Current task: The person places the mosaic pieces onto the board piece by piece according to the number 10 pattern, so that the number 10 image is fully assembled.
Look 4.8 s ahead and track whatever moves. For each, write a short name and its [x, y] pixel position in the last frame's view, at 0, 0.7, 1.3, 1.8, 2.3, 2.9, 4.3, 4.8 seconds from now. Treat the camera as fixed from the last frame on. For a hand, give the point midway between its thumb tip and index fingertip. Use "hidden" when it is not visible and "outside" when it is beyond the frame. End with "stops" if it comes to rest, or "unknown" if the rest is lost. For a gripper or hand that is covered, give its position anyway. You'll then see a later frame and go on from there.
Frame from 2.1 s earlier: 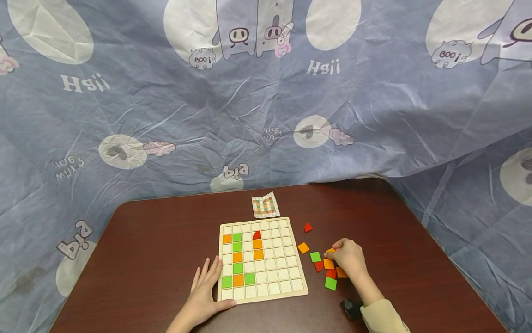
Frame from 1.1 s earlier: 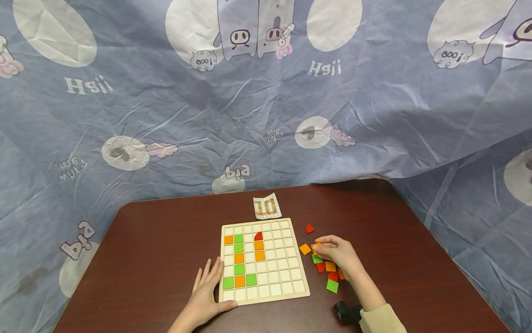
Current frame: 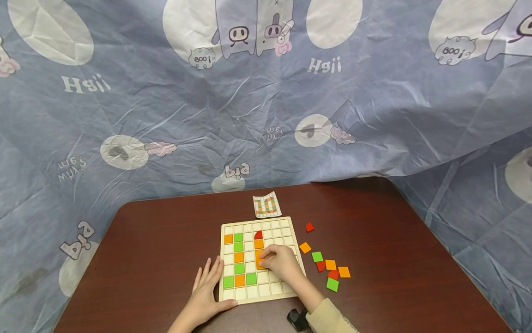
red quarter-circle tile: [310, 227] [310, 227] [310, 227] [309, 229] [311, 226] [306, 231] [264, 275] [263, 276]
right hand: [265, 262] [270, 260] [311, 221] [316, 223] [315, 226] [310, 228] [266, 275] [269, 275]

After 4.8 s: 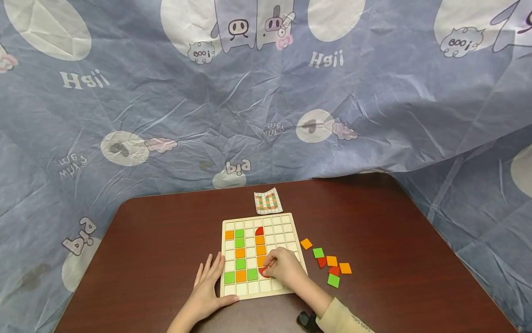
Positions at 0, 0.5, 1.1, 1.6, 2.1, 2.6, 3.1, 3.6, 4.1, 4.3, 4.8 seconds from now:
orange square tile: [307, 244] [307, 244] [307, 244] [306, 243] [306, 243] [308, 234] [287, 245] [275, 268] stops
right hand: [270, 272] [289, 241] [311, 238] [311, 243] [312, 246] [314, 236] [293, 246] [280, 268] [280, 271] [280, 270] [302, 250]

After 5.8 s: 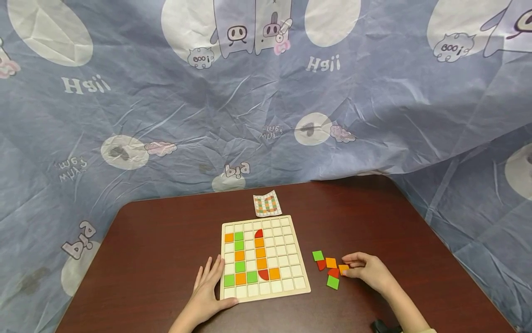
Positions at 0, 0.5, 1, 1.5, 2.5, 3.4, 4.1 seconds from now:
orange square tile: [343, 269] [345, 270] [348, 269] [337, 253] [285, 227] [269, 231] [268, 232]
right hand: [348, 267] [349, 272] [350, 274] [342, 256] [292, 229] [273, 230] [284, 222]

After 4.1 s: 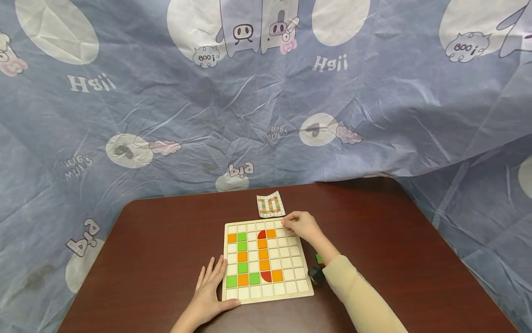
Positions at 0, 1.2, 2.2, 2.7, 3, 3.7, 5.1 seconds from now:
red quarter-circle tile: hidden [325, 268] [324, 271] [323, 271] [317, 262] [289, 269] [288, 274]
right hand: [288, 223] [331, 267] [327, 273] [328, 275] [319, 266] [294, 271] [320, 243]

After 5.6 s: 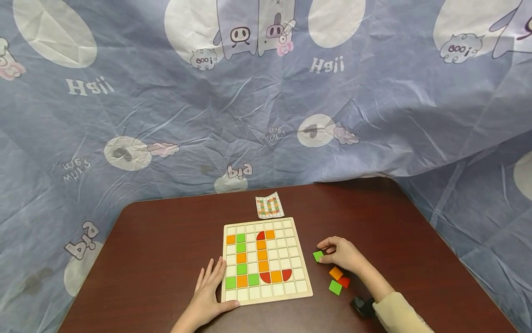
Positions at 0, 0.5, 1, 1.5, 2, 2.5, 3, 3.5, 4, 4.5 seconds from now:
green square tile: [318, 255] [318, 256] [321, 254] [311, 245] [293, 243] [286, 260] stops
right hand: [324, 256] [322, 258] [324, 259] [317, 247] [301, 244] [291, 258] [289, 261] [297, 253] [330, 255] [337, 269]

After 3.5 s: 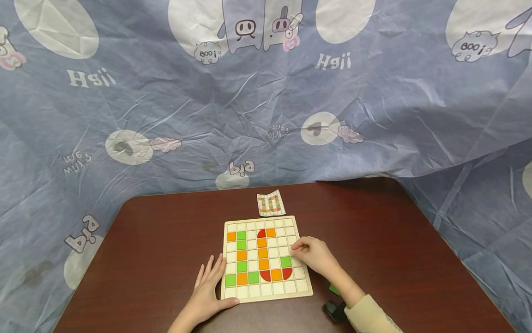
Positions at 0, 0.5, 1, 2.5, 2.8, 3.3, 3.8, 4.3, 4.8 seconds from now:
orange square tile: [337, 273] [337, 273] [336, 273] [314, 249] [295, 244] [283, 248] stops
right hand: [298, 253] [331, 255] [339, 270] [317, 248] [300, 241] [288, 246] [289, 249] [290, 246] [317, 245]

